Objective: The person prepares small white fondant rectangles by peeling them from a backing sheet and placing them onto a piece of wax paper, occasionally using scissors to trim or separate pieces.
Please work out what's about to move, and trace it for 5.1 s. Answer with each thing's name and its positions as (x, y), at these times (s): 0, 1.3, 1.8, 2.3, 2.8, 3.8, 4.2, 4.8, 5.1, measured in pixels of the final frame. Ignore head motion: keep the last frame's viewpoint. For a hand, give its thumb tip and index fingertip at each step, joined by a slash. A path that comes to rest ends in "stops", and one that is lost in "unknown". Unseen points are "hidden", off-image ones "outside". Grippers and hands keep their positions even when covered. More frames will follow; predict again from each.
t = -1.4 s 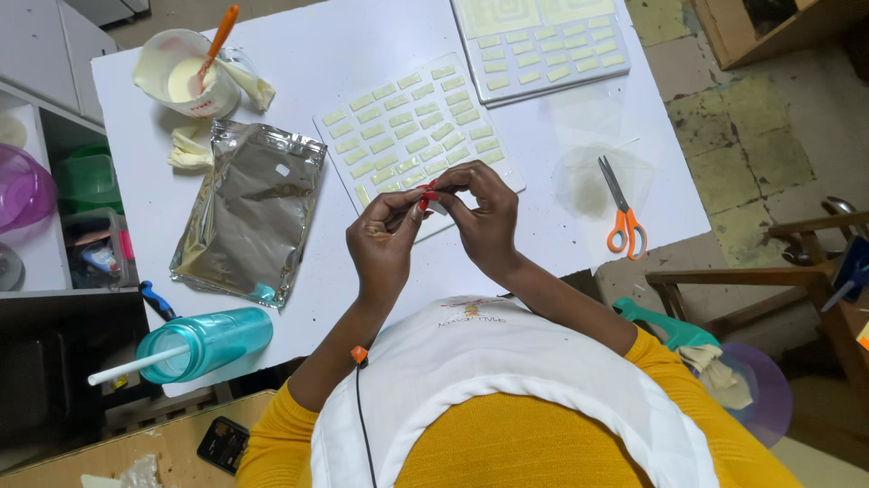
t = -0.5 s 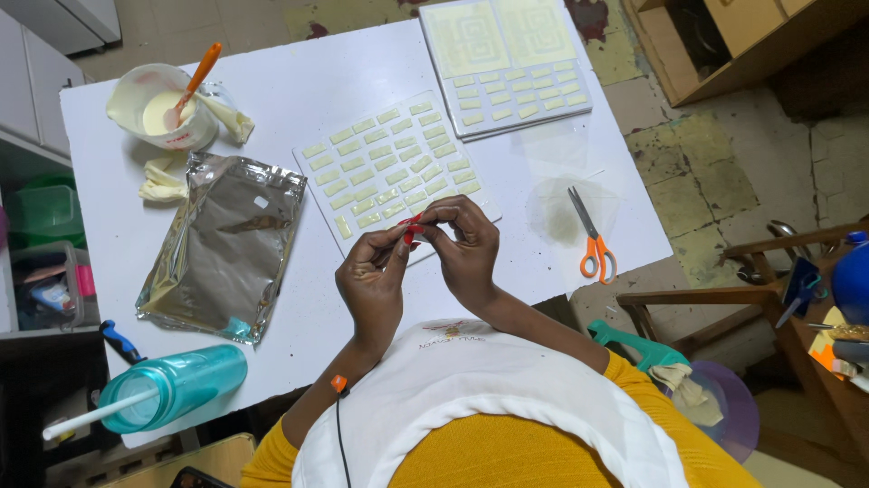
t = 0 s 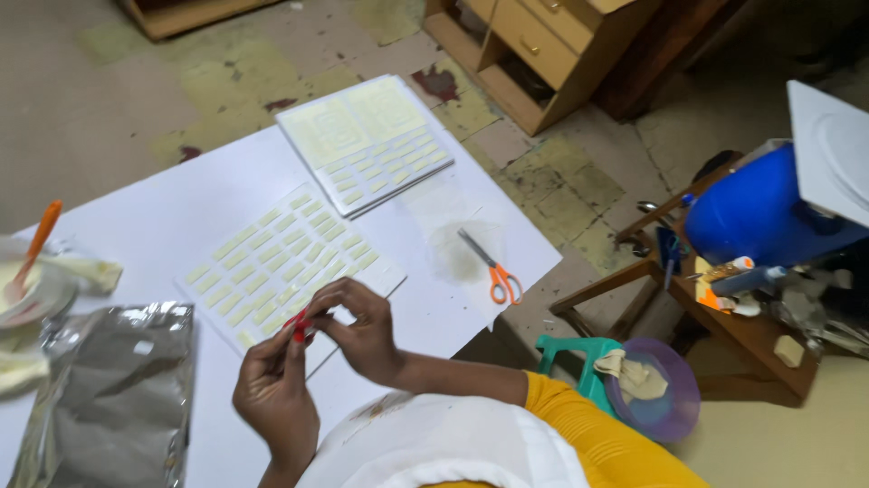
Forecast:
small grey rectangular strip: (304, 329) (325, 318) (318, 316) (330, 316) (329, 288) (319, 271) (319, 281) (327, 276) (327, 275)
left hand: (299, 341)/(287, 334) (310, 325)/(302, 315) (305, 324)/(300, 315) (317, 321)/(312, 313) (320, 295)/(313, 283) (318, 281)/(307, 270) (315, 287)/(306, 277) (330, 283)/(317, 264) (323, 279)/(322, 265)
right hand: (306, 316)/(309, 315) (353, 281)/(341, 276) (400, 230)/(392, 228) (372, 248)/(362, 245) (336, 280)/(337, 276) (313, 261)/(314, 258) (317, 266)/(320, 266) (335, 271)/(338, 266) (333, 267)/(340, 268)

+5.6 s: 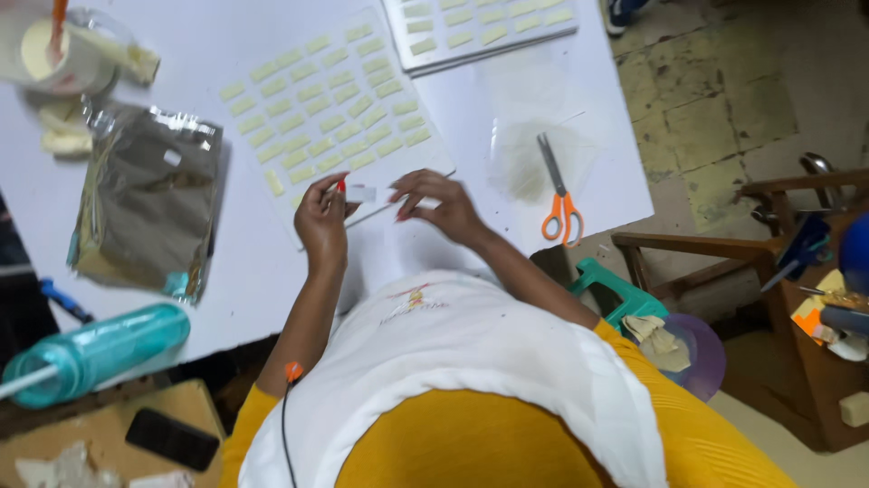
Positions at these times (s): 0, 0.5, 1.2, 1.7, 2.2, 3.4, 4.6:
small grey rectangular strip: (358, 194) (331, 213) (318, 212) (309, 217) stops
silver foil bag: (147, 201) (147, 201) (147, 201) (147, 201) (147, 201) (9, 352) (355, 306)
left hand: (338, 194)/(339, 175) (320, 215)/(320, 201) (320, 212)/(310, 202) (357, 235)/(338, 215) (311, 219)/(284, 198) (144, 283)/(132, 265) (444, 237)/(426, 240)
right hand: (395, 216)/(394, 207) (524, 169)/(523, 164) (519, 171)/(517, 157) (511, 167)/(504, 153) (457, 169)/(458, 147) (176, 360)/(177, 339) (525, 29)/(538, 27)

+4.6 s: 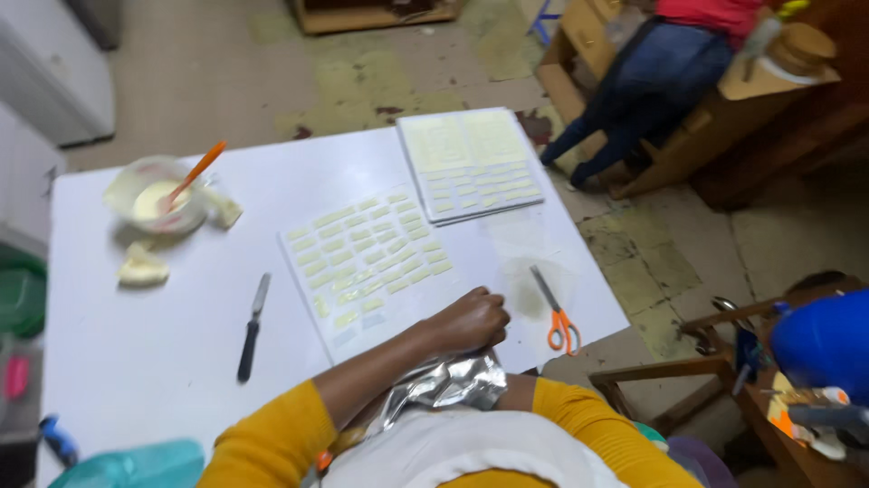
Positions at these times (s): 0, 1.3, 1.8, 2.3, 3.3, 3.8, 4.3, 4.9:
silver foil bag: (434, 390) (253, 313) (245, 323) (205, 317) (213, 325) stops
bunch of small grey and blue strips: hidden (576, 284) (521, 292) (498, 293) stops
small grey rectangular strip: hidden hidden hidden (505, 290) (497, 297) (463, 309) (452, 316) (448, 318)
left hand: (497, 334)/(481, 337) (200, 319)/(226, 326) (255, 268)/(260, 268) (264, 253)/(261, 262) (436, 315)/(443, 295) (464, 306)/(469, 288) (454, 314)/(455, 296) (448, 316)/(450, 299)
right hand: (560, 188)/(572, 185) (543, 283)/(539, 269) (519, 304)/(513, 286) (512, 289)/(514, 286) (506, 293)/(506, 289) (476, 300)/(480, 298) (464, 301)/(467, 299) (462, 305)/(458, 305)

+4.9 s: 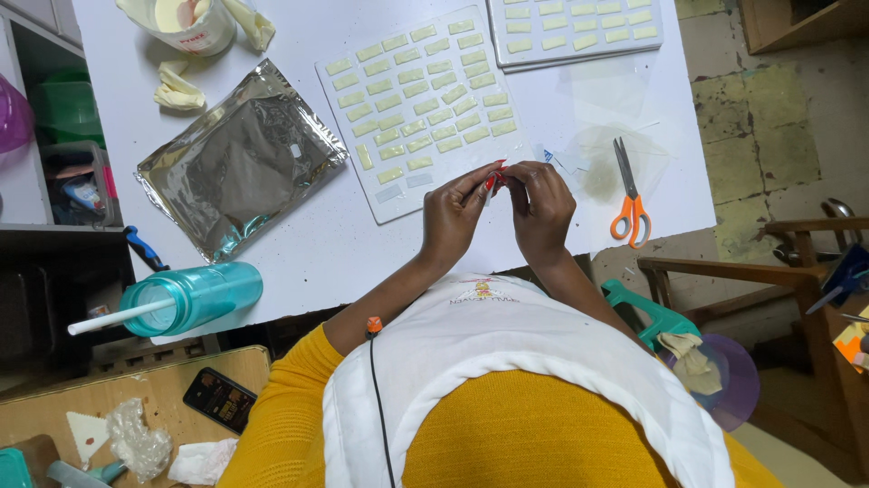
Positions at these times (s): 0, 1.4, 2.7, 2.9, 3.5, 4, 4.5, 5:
small grey rectangular strip: (489, 186) (489, 181) (490, 180) (484, 178) (443, 182) (493, 123) (490, 179) (471, 200)
left hand: (489, 184)/(496, 163) (489, 181)/(494, 164) (487, 184)/(492, 166) (480, 181)/(484, 164) (438, 186)/(438, 172) (491, 121)/(492, 110) (489, 179)/(488, 163) (469, 202)/(469, 187)
right hand: (509, 172)/(504, 173) (510, 170)/(512, 169) (508, 169)/(510, 169) (498, 172)/(500, 168) (448, 177)/(451, 172) (498, 117)/(504, 114) (493, 167)/(504, 164) (479, 187)/(484, 187)

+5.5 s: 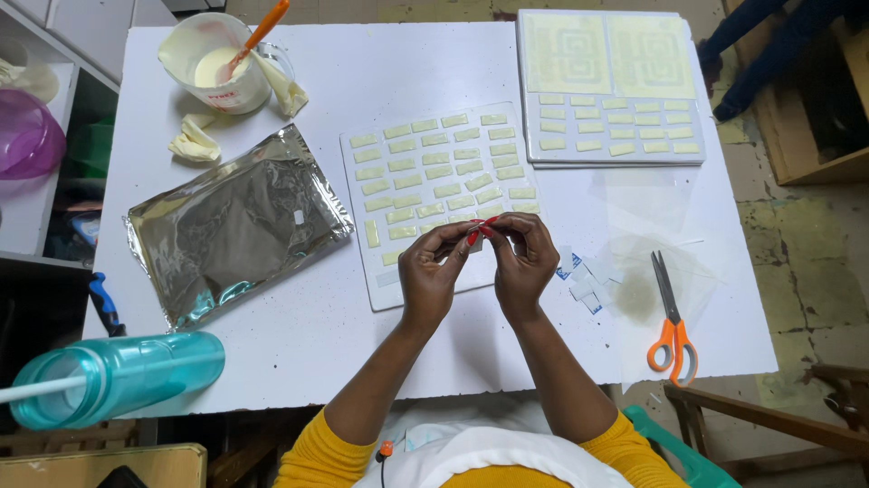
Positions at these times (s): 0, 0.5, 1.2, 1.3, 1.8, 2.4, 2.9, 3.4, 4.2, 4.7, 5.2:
small grey rectangular strip: (478, 237) (472, 196) (401, 284) (400, 292) (373, 286) (399, 274) (454, 199) (513, 158) (553, 205) (534, 210) (527, 210)
left hand: (472, 238)/(475, 224) (466, 199)/(467, 185) (395, 286)/(393, 276) (396, 294)/(395, 286) (370, 283)/(366, 272) (394, 271)/(397, 260) (444, 199)/(441, 184) (504, 166)/(508, 146) (529, 222)/(537, 201) (514, 223)/(523, 203) (512, 211)/(527, 181)
right hand: (486, 225)/(495, 225) (481, 186)/(490, 188) (473, 283)/(481, 268) (501, 269)/(511, 256) (499, 278)/(541, 234) (478, 268)/(485, 250) (456, 186)/(466, 183) (517, 147)/(528, 145) (550, 197)/(564, 200) (537, 201)/(548, 204) (538, 202)/(548, 198)

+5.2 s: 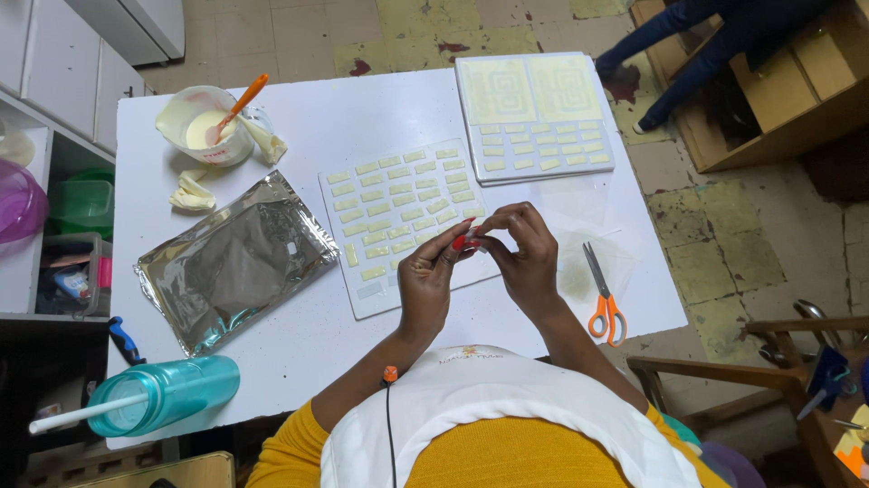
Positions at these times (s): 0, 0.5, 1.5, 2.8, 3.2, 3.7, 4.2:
small grey rectangular strip: (468, 240) (461, 255) (430, 265) (436, 263) hidden hidden hidden
small grey rectangular strip: hidden hidden hidden (562, 271) (556, 249) (492, 245) (489, 254)
left hand: (459, 241)/(467, 220) (459, 253)/(461, 246) (420, 266)/(422, 262) (416, 287)/(410, 260) (458, 276)/(452, 247) (494, 244)/(499, 235) (488, 251)/(493, 236)
right hand: (476, 233)/(481, 230) (463, 250)/(469, 254) (514, 283)/(519, 280) (566, 271)/(567, 267) (568, 253)/(568, 249) (507, 236)/(512, 234) (497, 239)/(501, 240)

